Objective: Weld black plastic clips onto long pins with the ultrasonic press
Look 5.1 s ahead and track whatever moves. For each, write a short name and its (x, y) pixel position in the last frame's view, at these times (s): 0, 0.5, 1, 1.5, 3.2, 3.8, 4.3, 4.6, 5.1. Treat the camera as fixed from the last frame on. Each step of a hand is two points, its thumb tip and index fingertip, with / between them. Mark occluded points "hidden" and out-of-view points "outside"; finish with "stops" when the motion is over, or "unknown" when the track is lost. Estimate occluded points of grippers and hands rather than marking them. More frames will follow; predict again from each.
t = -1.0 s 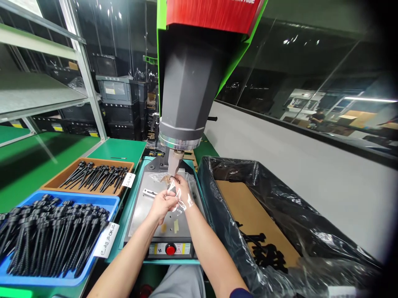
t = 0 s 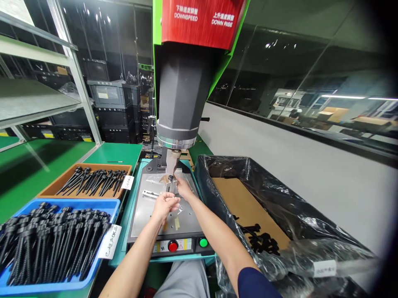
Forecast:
long black plastic pin: (169, 184) (169, 184) (169, 184) (169, 184) (169, 184) (169, 184) (171, 185) (170, 201) (167, 220)
left hand: (180, 197)/(173, 196) (178, 197)/(171, 196) (174, 218)/(169, 215) (139, 250)/(130, 237) (176, 198)/(174, 199) (182, 199)/(180, 197) (178, 197)/(175, 192) (171, 195)/(169, 190) (169, 204)/(168, 200)

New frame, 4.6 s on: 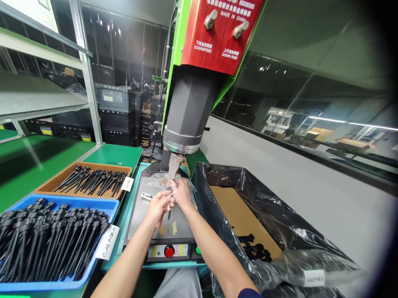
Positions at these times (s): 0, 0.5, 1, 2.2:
long black plastic pin: (170, 204) (166, 223) (166, 230) (112, 207)
left hand: (172, 196)/(170, 193) (170, 206)/(168, 203) (167, 213)/(166, 211) (118, 212)/(120, 214)
right hand: (174, 182)/(174, 185) (167, 215)/(164, 214) (174, 235)/(170, 235) (151, 244)/(148, 245)

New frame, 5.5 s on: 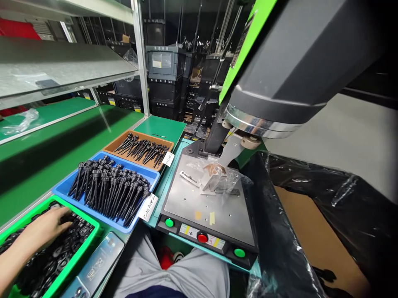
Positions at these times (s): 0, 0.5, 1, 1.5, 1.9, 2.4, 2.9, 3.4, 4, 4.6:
long black plastic pin: hidden hidden (239, 280) (198, 226) (205, 227) (205, 226) (206, 229) (219, 259) (223, 219) (245, 221)
small black plastic clip: hidden hidden (139, 193) (197, 205) (203, 211) (202, 211) (205, 213) (215, 226) (229, 203) (264, 209)
clear plastic film sheet: (221, 178) (221, 178) (221, 178) (221, 178) (221, 178) (221, 178) (221, 178) (221, 178) (223, 179) (229, 177)
left hand: (75, 218)/(72, 215) (69, 213)/(68, 213) (137, 199)/(140, 195) (196, 209)/(194, 199) (201, 215)/(200, 207) (200, 215)/(198, 209) (203, 217)/(203, 212) (215, 229)/(218, 224) (214, 179)/(205, 169) (226, 181)/(206, 160)

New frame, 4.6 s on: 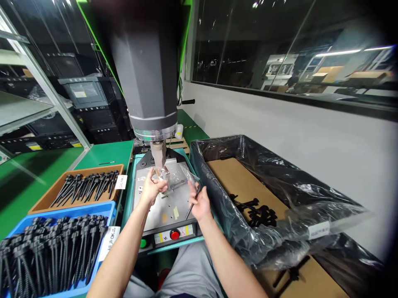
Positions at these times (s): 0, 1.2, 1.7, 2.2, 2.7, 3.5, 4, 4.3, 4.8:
long black plastic pin: (193, 203) (165, 178) (159, 178) stops
small black plastic clip: (200, 186) (167, 172) (165, 172) (164, 172) stops
clear plastic film sheet: (172, 175) (171, 175) (168, 178) (168, 177) (172, 174) (165, 167) (164, 169) (166, 169) (169, 173)
left hand: (168, 180)/(152, 170) (167, 175)/(153, 170) (167, 178)/(153, 171) (167, 179)/(153, 171) (168, 178)/(153, 171) (169, 176)/(153, 170) (170, 175)/(153, 170) (170, 177)/(151, 172) (161, 191)/(143, 188)
right hand: (201, 186)/(196, 186) (167, 178)/(167, 171) (160, 173)/(161, 168) (160, 172)/(161, 169) (170, 166)/(170, 162) (161, 164)/(161, 162) (177, 181)/(176, 178) (180, 185)/(179, 181) (188, 195)/(188, 192)

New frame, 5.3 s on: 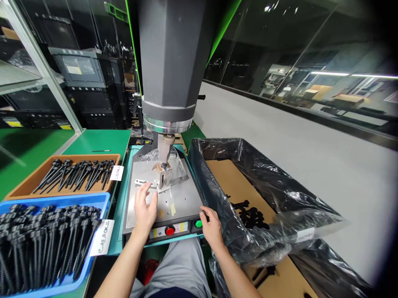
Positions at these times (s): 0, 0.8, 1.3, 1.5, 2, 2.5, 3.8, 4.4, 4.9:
left hand: (155, 192)/(150, 183) (170, 179)/(168, 167) (158, 196)/(158, 183) (140, 223)/(135, 210) (133, 237)/(122, 223) (130, 234)/(123, 221) (129, 235)/(124, 222) (134, 240)/(123, 229) (183, 199)/(176, 181)
right hand: (202, 212)/(201, 208) (203, 214)/(200, 209) (204, 218)/(206, 208) (201, 223)/(208, 210) stops

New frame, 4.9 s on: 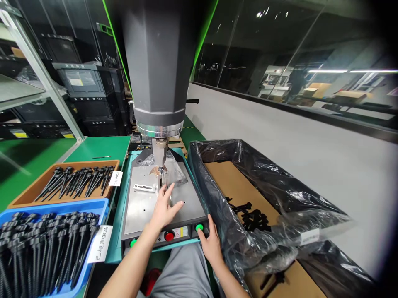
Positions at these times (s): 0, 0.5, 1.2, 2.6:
long black plastic pin: (160, 177) (160, 177) (161, 175) (155, 222)
small black plastic clip: (161, 170) (161, 170) (161, 169) (159, 208)
clear plastic film sheet: (168, 172) (166, 177) (156, 173) (157, 176)
left hand: (180, 202)/(174, 185) (165, 184)/(160, 178) (161, 184)/(149, 167) (158, 230)/(160, 229)
right hand: (201, 228)/(208, 214) (176, 222)/(171, 215) (160, 171)/(159, 166) (154, 220)/(153, 209)

